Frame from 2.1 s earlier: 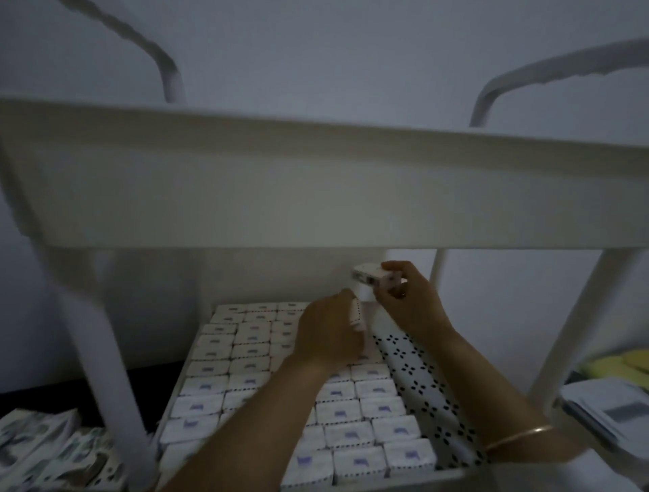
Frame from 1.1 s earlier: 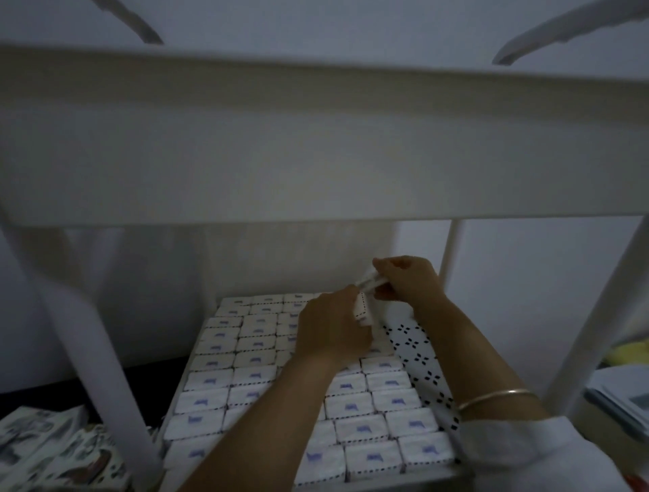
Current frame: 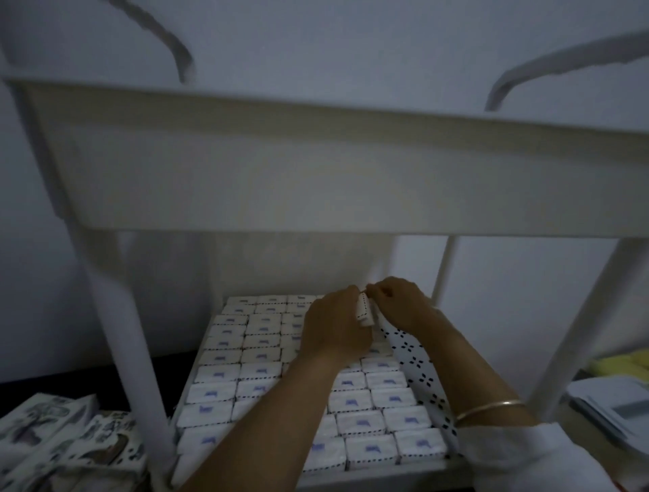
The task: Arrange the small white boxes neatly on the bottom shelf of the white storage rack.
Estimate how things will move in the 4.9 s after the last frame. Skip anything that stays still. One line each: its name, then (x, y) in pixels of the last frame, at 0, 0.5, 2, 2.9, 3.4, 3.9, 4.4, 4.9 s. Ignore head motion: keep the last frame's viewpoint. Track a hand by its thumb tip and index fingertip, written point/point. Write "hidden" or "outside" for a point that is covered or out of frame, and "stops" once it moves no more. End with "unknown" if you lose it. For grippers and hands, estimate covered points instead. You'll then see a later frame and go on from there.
small white box: (364, 309) (430, 323) hidden hidden hidden hidden hidden hidden
small white box: hidden hidden outside outside outside (457, 402) hidden hidden
small white box: hidden hidden hidden hidden outside outside (393, 370) (433, 367)
left hand: (360, 314)/(358, 311) (441, 322)/(427, 255) unknown
right hand: (368, 283)/(363, 303) (420, 337)/(418, 293) unknown

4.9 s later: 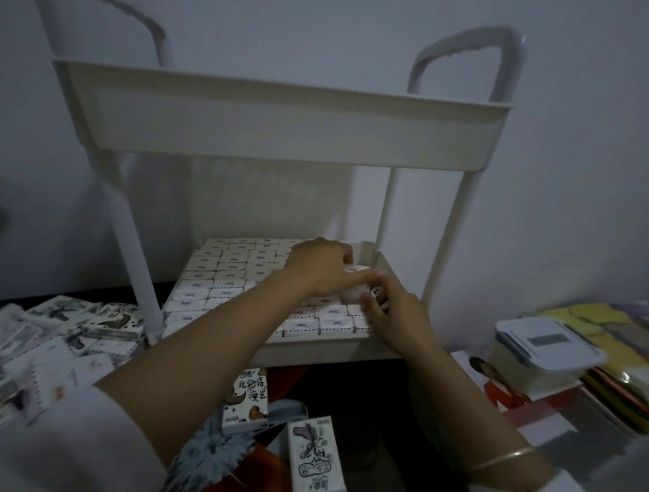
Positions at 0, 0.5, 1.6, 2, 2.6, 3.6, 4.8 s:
small white box: (355, 281) (353, 297) hidden hidden hidden hidden hidden
small white box: hidden hidden (71, 381) (88, 384) (227, 371) (356, 286) hidden
small white box: hidden hidden outside (10, 429) (122, 400) (276, 305) (352, 285)
left hand: (381, 271)/(346, 269) (366, 298)/(347, 294) outside (3, 479)/outside (122, 395)/(132, 383) (277, 304)/(279, 280) (350, 274)/(354, 271)
right hand: (364, 288)/(365, 280) (372, 291)/(373, 272) (85, 398)/(66, 341) (79, 408)/(80, 352) (223, 389)/(212, 340) (362, 283)/(348, 278) (353, 279)/(370, 246)

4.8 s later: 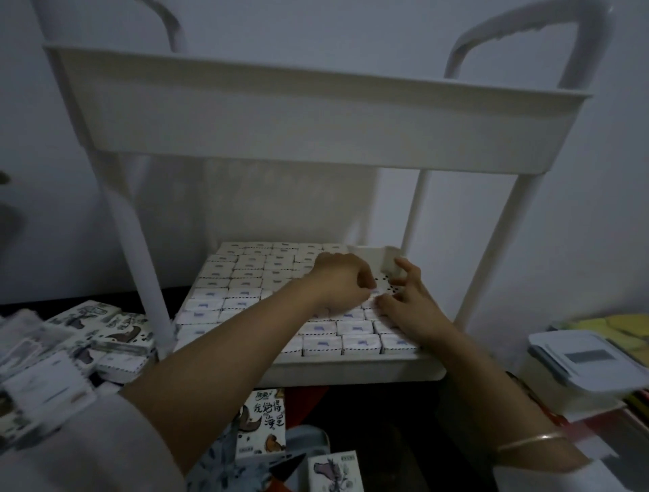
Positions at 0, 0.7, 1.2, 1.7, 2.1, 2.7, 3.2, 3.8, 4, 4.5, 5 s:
small white box: hidden (133, 423) (139, 421) (166, 435) (227, 427) (403, 277) (375, 269) hidden hidden hidden hidden
small white box: hidden hidden outside (95, 388) (122, 367) (296, 313) (300, 282) (354, 237) (366, 245) (373, 264) hidden
left hand: (373, 284)/(378, 281) (94, 363)/(141, 367) outside (100, 404)/(98, 357) (137, 384)/(149, 329) (291, 316)/(318, 286) (311, 303)/(307, 271) (374, 230)/(348, 225) (383, 247)/(357, 241) (370, 251)/(360, 258) (328, 253)/(334, 255)
right hand: (376, 289)/(395, 253) (178, 373)/(168, 339) (166, 432)/(143, 385) (190, 435)/(182, 389) (239, 413)/(225, 377) (396, 256)/(404, 247) (361, 264)/(368, 256) (369, 272)/(371, 268) (367, 271)/(378, 262) (396, 255)/(376, 271) (394, 250)/(379, 280)

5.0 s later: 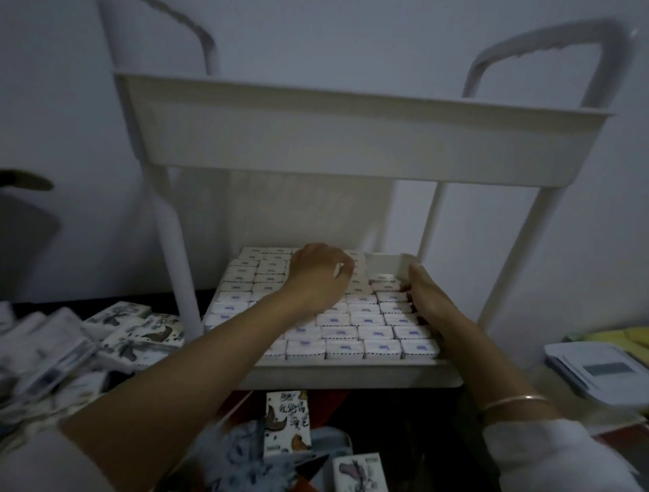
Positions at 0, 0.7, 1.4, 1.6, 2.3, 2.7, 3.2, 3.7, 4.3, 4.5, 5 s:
small white box: (155, 409) (155, 409) (157, 415) (180, 406) (386, 329) (395, 264) (401, 244) (378, 274) hidden hidden hidden
small white box: hidden hidden hidden (107, 345) (289, 326) (298, 279) (293, 283) (310, 285) (388, 245) (384, 260) hidden
left hand: (349, 260)/(354, 261) (74, 376)/(114, 384) (92, 357)/(61, 351) (114, 352)/(109, 319) (288, 335)/(311, 309) (298, 287)/(287, 256) (285, 288)/(285, 244) (309, 289)/(310, 267) (384, 246)/(388, 227) (386, 260)/(382, 250) (342, 275)/(349, 267)
right hand: (413, 258)/(397, 287) (184, 367)/(168, 362) (154, 431)/(171, 386) (189, 416)/(195, 370) (385, 348)/(385, 315) (393, 272)/(400, 251) (384, 242)/(398, 237) (378, 264)/(375, 274) (394, 266)/(388, 267) (395, 263)/(389, 264) (388, 248)/(394, 260)

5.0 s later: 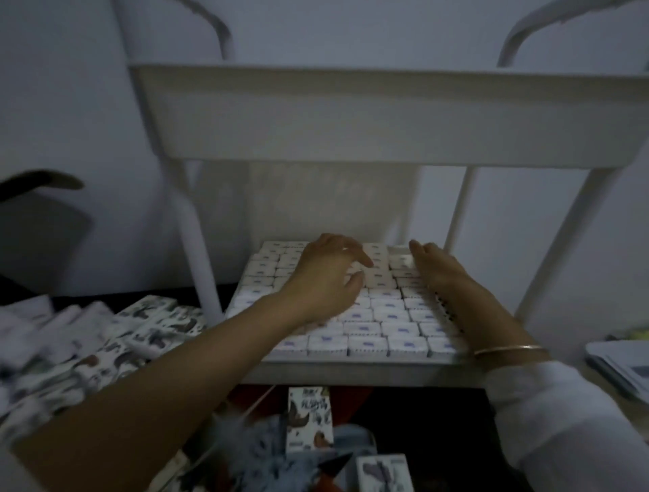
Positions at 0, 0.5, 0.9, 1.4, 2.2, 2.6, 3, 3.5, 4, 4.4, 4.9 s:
small white box: hidden hidden hidden (83, 327) (199, 354) (398, 343) (425, 297) (415, 210) (402, 237) (398, 253) hidden
small white box: hidden hidden hidden (23, 334) (125, 332) (325, 311) (358, 287) (363, 280) (358, 279) (363, 277) (355, 250)
left hand: (364, 270)/(372, 261) (191, 422)/(215, 428) outside (12, 327)/(4, 298) (101, 320)/(142, 276) (314, 301)/(340, 268) (346, 269)/(353, 240) (344, 264)/(362, 257) (343, 274)/(363, 258) (346, 283)/(365, 265) (351, 255)/(363, 221)
right hand: (412, 241)/(419, 253) (250, 351)/(238, 329) (117, 355)/(89, 335) (67, 351)/(95, 288) (141, 400)/(193, 312) (406, 343)/(392, 289) (439, 311)/(404, 269) (400, 210)/(405, 218) (406, 234)/(403, 228) (409, 247)/(404, 260) (411, 253)/(406, 260)

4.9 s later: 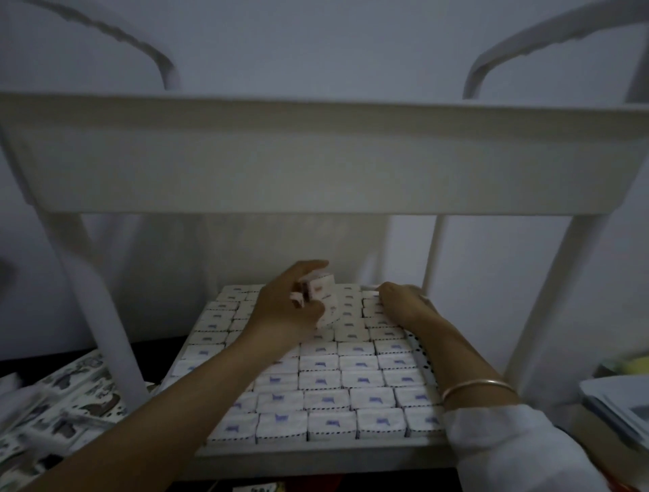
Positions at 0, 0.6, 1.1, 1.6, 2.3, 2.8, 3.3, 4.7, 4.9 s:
white two-tier storage rack: (319, 249) (319, 249) (319, 249) (319, 249) (319, 249) (319, 249) (319, 249) (373, 311) (386, 378)
small white box: (321, 296) (373, 263) (378, 271) (379, 278) hidden hidden hidden hidden hidden
small box with brown seal drawings: (258, 488) (258, 488) (258, 488) (258, 488) (258, 488) (258, 488) outside outside outside
left hand: (317, 302)/(329, 263) (390, 277)/(375, 245) (399, 271)/(367, 270) (379, 271)/(373, 263) (338, 286)/(341, 283) outside outside outside outside
right hand: (387, 293)/(383, 300) (384, 289)/(380, 298) (396, 276)/(387, 274) (402, 277)/(392, 297) (390, 278)/(386, 287) (317, 389)/(312, 356) outside outside outside

